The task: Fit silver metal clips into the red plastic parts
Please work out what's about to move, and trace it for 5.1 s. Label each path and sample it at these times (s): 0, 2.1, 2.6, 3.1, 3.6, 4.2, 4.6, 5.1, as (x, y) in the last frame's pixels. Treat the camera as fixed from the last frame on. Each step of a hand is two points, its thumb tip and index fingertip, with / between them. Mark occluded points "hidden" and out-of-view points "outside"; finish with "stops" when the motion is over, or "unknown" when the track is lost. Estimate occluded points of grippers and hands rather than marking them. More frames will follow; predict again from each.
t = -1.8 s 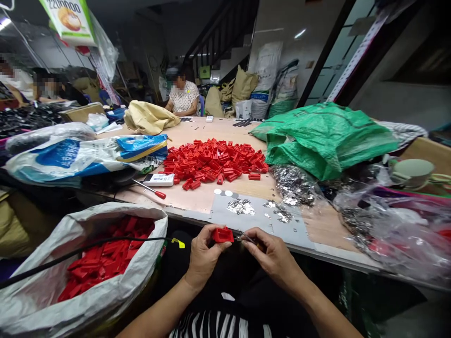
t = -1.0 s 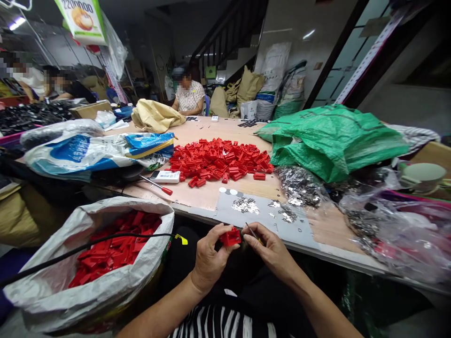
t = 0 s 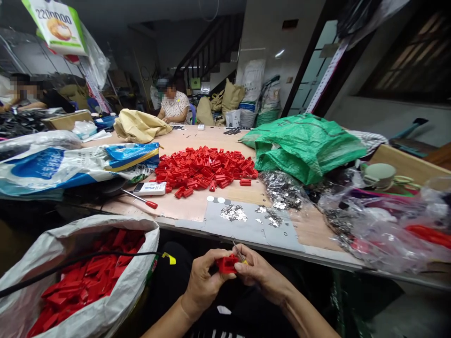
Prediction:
red plastic housing: (228, 265) hidden hidden (205, 243) (206, 196) (218, 211) (223, 223) (227, 229)
thin metal pick tool: (237, 251) hidden hidden hidden (259, 220) (259, 220) (243, 225) (245, 238)

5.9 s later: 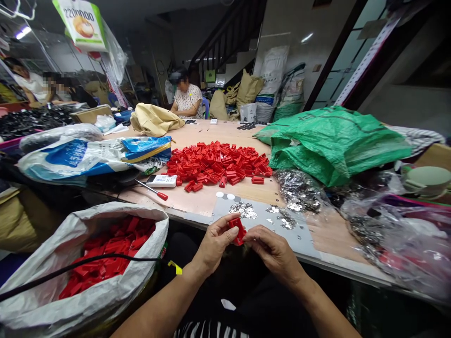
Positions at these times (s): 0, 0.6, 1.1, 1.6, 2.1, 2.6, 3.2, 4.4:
red plastic housing: (237, 231) (232, 229) (227, 222) (228, 223) (229, 222) (226, 231) (232, 239) hidden
thin metal pick tool: (254, 237) (257, 233) (243, 231) (241, 231) (242, 234) (244, 238) hidden (157, 221)
left hand: (239, 227)/(240, 214) (239, 234)/(234, 218) (233, 231)/(235, 217) (233, 231)/(236, 218) (234, 231)/(235, 219) (232, 229)/(230, 227) (227, 229)/(229, 232) unknown
right hand: (249, 240)/(243, 242) (253, 235)/(249, 226) (244, 231)/(238, 229) (244, 233)/(237, 231) (241, 232)/(234, 232) (246, 240)/(238, 227) (241, 242)/(232, 232) (155, 230)/(148, 211)

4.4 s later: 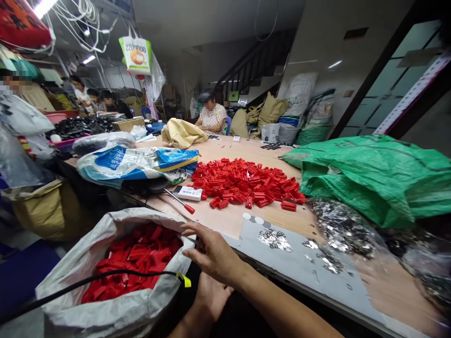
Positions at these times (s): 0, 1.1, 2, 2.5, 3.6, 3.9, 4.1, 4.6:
red plastic housing: (223, 204) (228, 257) (261, 294) (259, 268) (263, 274) (264, 275) (267, 278) (268, 287)
thin metal pick tool: (192, 239) hidden hidden (303, 267) (279, 278) (283, 278) stops
right hand: (190, 249)/(185, 228) (234, 261)/(229, 258) (314, 262)/(312, 264) (295, 265)/(294, 267) (277, 277)/(272, 280) (282, 277)/(273, 274) (282, 276)/(281, 274) (272, 281)/(280, 283)

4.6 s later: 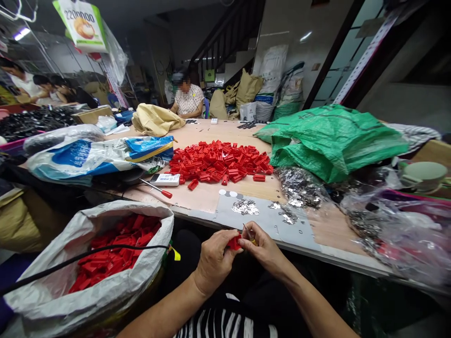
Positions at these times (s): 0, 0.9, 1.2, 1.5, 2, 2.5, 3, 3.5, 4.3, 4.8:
red plastic housing: (235, 242) (231, 242) (232, 245) (221, 233) (220, 234) (215, 227) (223, 224) (228, 228) (229, 218) (230, 217)
thin metal pick tool: (248, 232) (246, 232) (245, 235) (250, 220) (247, 222) (243, 224) (239, 227) (240, 226) stops
left hand: (238, 247)/(241, 233) (238, 248)/(237, 234) (236, 253)/(232, 238) (226, 238)/(221, 228) (224, 238)/(219, 230) (217, 227)/(214, 216) (224, 224)/(222, 209) (229, 226)/(228, 213) (233, 224)/(235, 210) (234, 224)/(236, 209)
right hand: (237, 237)/(245, 238) (240, 238)/(238, 237) (241, 243)/(238, 241) (241, 224)/(241, 225) (239, 209)/(236, 210) (242, 207)/(242, 207) (236, 227)/(231, 229) (239, 236)/(238, 231) (243, 225)/(236, 223) (242, 224)/(235, 225)

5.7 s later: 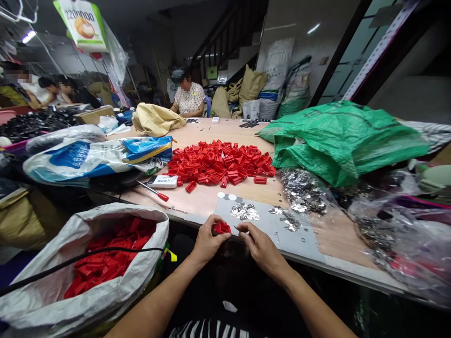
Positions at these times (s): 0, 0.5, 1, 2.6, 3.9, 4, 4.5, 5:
red plastic housing: (221, 227) (224, 237) (225, 241) hidden hidden hidden hidden hidden
red plastic housing: hidden hidden hidden hidden (210, 259) (202, 256) (200, 256) (202, 252)
left hand: (231, 234)/(226, 224) (220, 229)/(222, 230) (219, 231)/(224, 234) (194, 246)/(201, 240) (205, 252)/(208, 244) (199, 250)/(201, 240) (196, 251)/(198, 241) (200, 249)/(201, 240)
right hand: (242, 233)/(235, 229) (234, 245)/(225, 228) (233, 243)/(225, 238) (210, 198)/(206, 196) (277, 213)/(272, 209) (278, 213)/(273, 211) (283, 221)/(278, 218) (275, 219)/(272, 220)

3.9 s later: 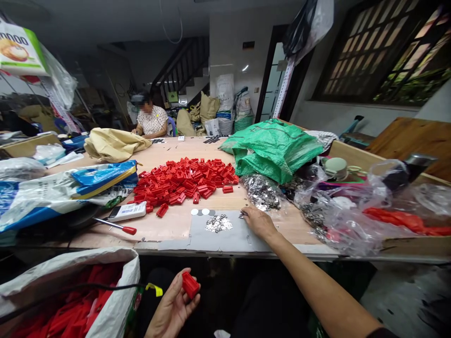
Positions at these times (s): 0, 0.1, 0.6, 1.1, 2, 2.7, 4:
red plastic housing: (190, 284) (183, 284) (180, 285) (181, 281) (198, 266) (202, 276) (204, 276)
thin metal pick tool: hidden hidden hidden hidden (222, 246) (211, 261) (216, 256)
left hand: (184, 278)/(187, 268) (177, 279)/(179, 267) (175, 281)/(177, 268) (179, 277)/(179, 266) (193, 259)/(197, 252) (197, 261)/(202, 262) (200, 260)/(210, 261)
right hand: (245, 216)/(240, 213) (245, 216)/(242, 215) (250, 222)/(246, 220) (244, 222)/(242, 223) (216, 249)/(215, 250) (207, 263)/(204, 268) (207, 267)/(217, 265)

